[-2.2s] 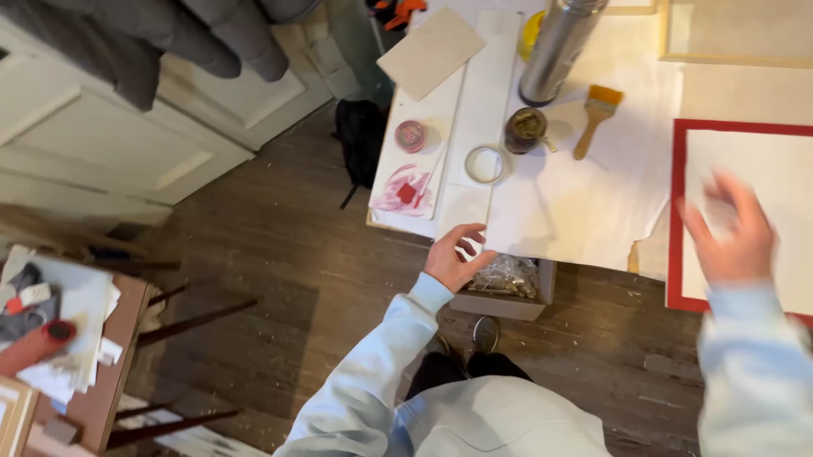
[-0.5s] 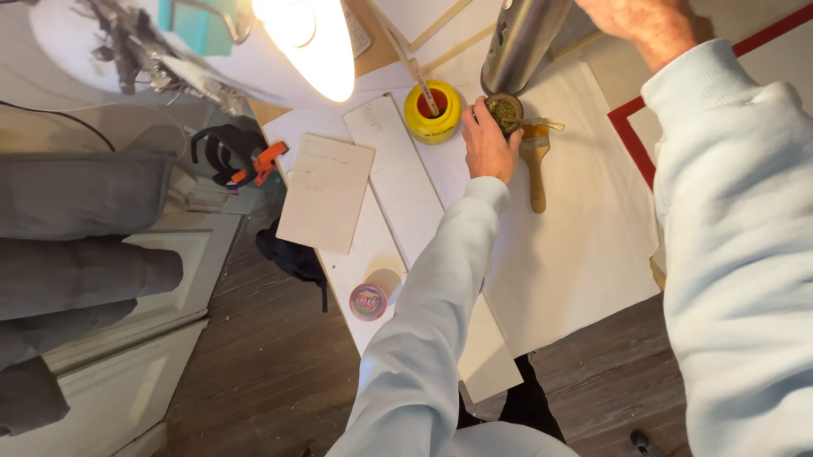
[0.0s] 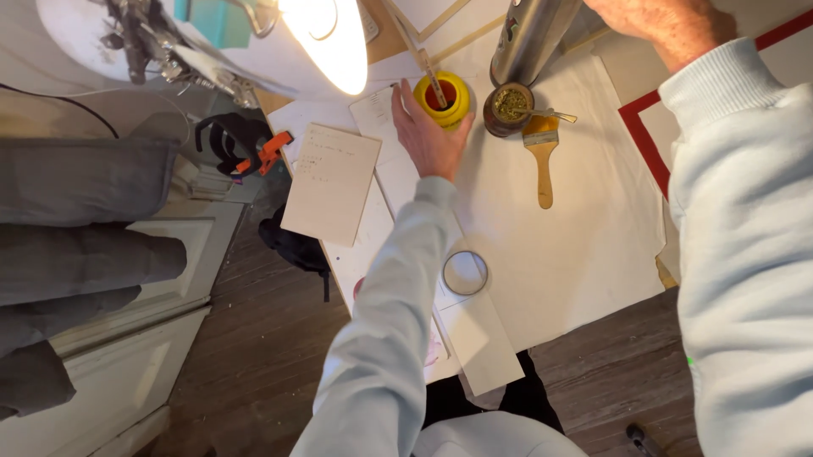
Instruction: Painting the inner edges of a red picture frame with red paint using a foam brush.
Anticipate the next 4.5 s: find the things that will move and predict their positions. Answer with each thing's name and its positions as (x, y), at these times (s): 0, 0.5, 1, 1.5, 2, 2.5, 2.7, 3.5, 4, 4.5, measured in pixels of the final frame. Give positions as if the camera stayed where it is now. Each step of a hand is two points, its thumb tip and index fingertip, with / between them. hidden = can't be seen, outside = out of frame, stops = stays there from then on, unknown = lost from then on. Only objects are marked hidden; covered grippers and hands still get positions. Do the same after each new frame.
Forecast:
yellow paint jar: (441, 99) (442, 128) (521, 247) (537, 257) (540, 259) stops
black foam brush with wooden handle: (429, 70) (429, 101) (522, 241) (544, 257) (560, 256) (542, 246) stops
left hand: (476, 119)/(411, 85) (468, 144)/(415, 111) (546, 274)/(497, 221) (561, 288)/(516, 234) (559, 291)/(516, 237) (560, 290)/(518, 238) (562, 289)/(519, 236) stops

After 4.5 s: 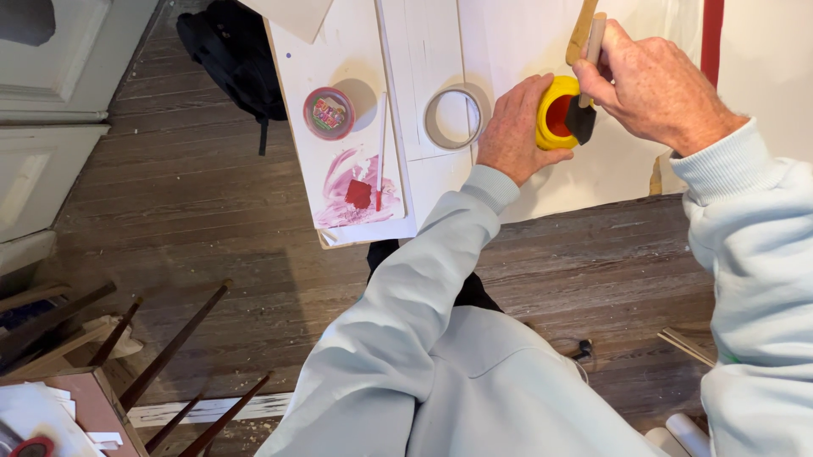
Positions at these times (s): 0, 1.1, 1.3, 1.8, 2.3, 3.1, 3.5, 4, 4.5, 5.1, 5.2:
black foam brush with wooden handle: (587, 86) (594, 78) (600, 81) (568, 108) (558, 112) (630, 82) (624, 93) (603, 99) (594, 106) (599, 100) (603, 98)
right hand: (583, 65)/(605, 57) (591, 63)/(606, 50) (602, 78)/(612, 59) (565, 113)/(585, 98) (560, 128)/(591, 123) (656, 44)/(661, 55) (637, 57)/(644, 74) (604, 70)/(616, 83) (589, 81)/(607, 95) (595, 75)/(608, 84) (598, 72)/(609, 82)

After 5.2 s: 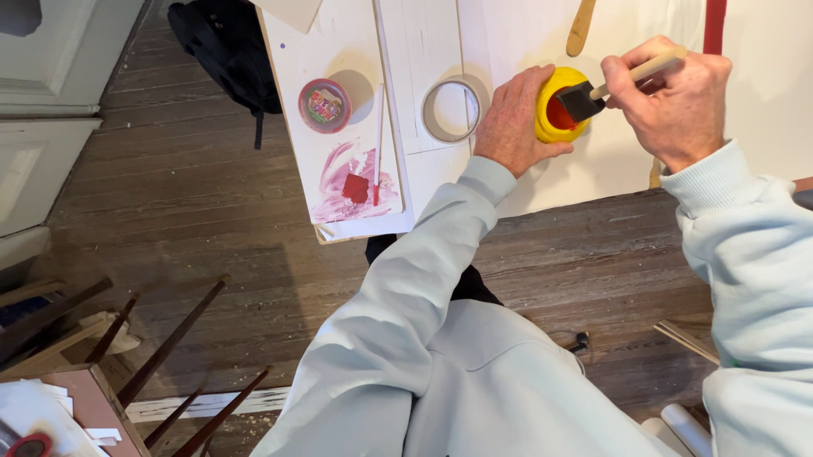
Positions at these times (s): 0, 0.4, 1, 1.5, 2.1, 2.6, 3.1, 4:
black foam brush with wooden handle: (608, 88) (603, 96) (679, 93) (613, 223) (394, 243) (338, 231) (345, 239) (365, 231)
left hand: (568, 152)/(548, 69) (568, 151)/(549, 68) (573, 147)/(548, 67) (435, 288)/(432, 266) (291, 239)/(296, 220) (304, 232)/(305, 206) (303, 229)/(307, 206) (304, 236)/(312, 206)
right hand: (604, 61)/(615, 71) (601, 71)/(611, 84) (722, 102)/(687, 95) (646, 226)/(628, 211) (397, 246)/(401, 237) (331, 228)/(339, 221) (341, 235)/(345, 232) (361, 223)/(363, 221)

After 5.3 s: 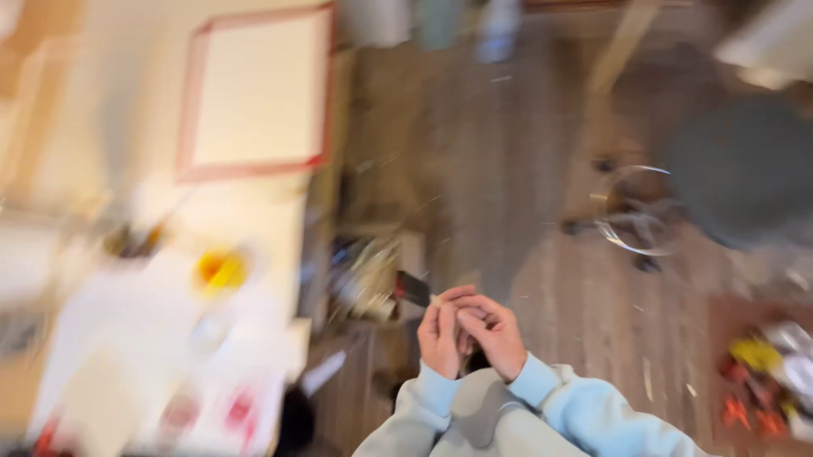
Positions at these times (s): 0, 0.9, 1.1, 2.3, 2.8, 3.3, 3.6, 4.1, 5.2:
black foam brush with wooden handle: (428, 297) outside outside outside outside outside outside (742, 342) (488, 293)
white paper tissue: hidden outside outside outside outside outside outside (688, 269) (479, 262)
left hand: (446, 309)/(462, 296) outside outside outside outside outside outside (757, 369)/(759, 357) (501, 310)/(505, 304)
right hand: (464, 320)/(455, 309) outside outside outside outside outside outside (688, 265)/(666, 248) (484, 244)/(459, 243)

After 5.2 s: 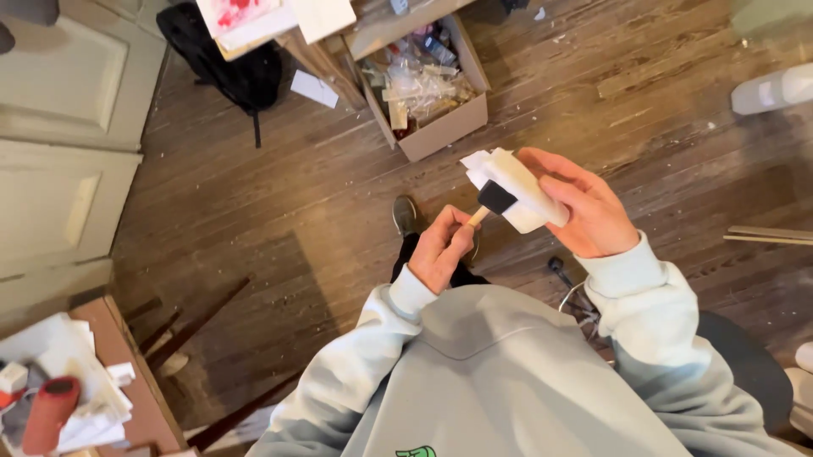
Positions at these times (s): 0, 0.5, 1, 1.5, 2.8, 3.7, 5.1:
black foam brush with wooden handle: (484, 211) (463, 181) (447, 182) (438, 180) (416, 167) (419, 166) (433, 159)
white paper tissue: (518, 187) (482, 148) (459, 151) (449, 149) (425, 126) (456, 110) (450, 126)
left hand: (472, 231)/(479, 232) (450, 197)/(455, 200) (434, 197)/(440, 201) (428, 195)/(434, 198) (406, 183)/(417, 181) (401, 184)/(406, 189) (417, 177)/(417, 175)
right hand: (542, 185)/(531, 156) (479, 153)/(488, 134) (454, 152)/(465, 148) (455, 137)/(456, 141) (480, 155)/(474, 108) (484, 98)/(480, 88) (459, 130)/(466, 116)

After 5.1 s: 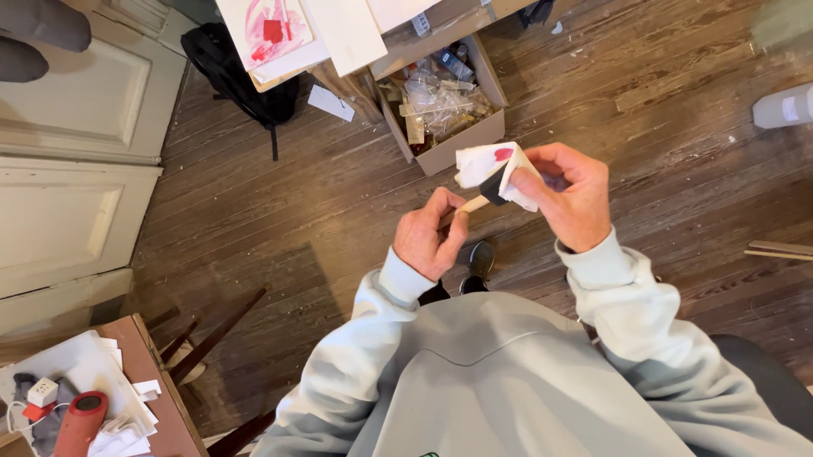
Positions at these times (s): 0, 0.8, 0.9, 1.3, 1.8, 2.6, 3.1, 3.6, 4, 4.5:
black foam brush with wooden handle: (480, 201) (478, 196) (481, 196) (481, 193) (474, 194) (438, 191) (423, 171) (412, 151) (443, 170) (473, 206)
white paper tissue: (499, 169) (486, 163) (490, 162) (487, 156) (479, 157) (515, 131) (503, 162) (484, 183) (498, 191) (502, 157)
left hand: (464, 219)/(464, 216) (469, 212)/(475, 211) (470, 213)/(475, 211) (469, 211)/(476, 209) (464, 211)/(473, 208) (435, 208)/(441, 204) (456, 200)/(455, 178) (462, 185)/(446, 165) (468, 200)/(460, 184) (459, 213)/(451, 232)
right hand: (510, 174)/(515, 159) (501, 153)/(498, 163) (503, 150)/(500, 163) (485, 147)/(490, 155) (503, 151)/(494, 149) (556, 127)/(535, 127) (506, 171)/(514, 188) (503, 195)/(507, 174) (504, 188)/(508, 176) (514, 162)/(519, 154)

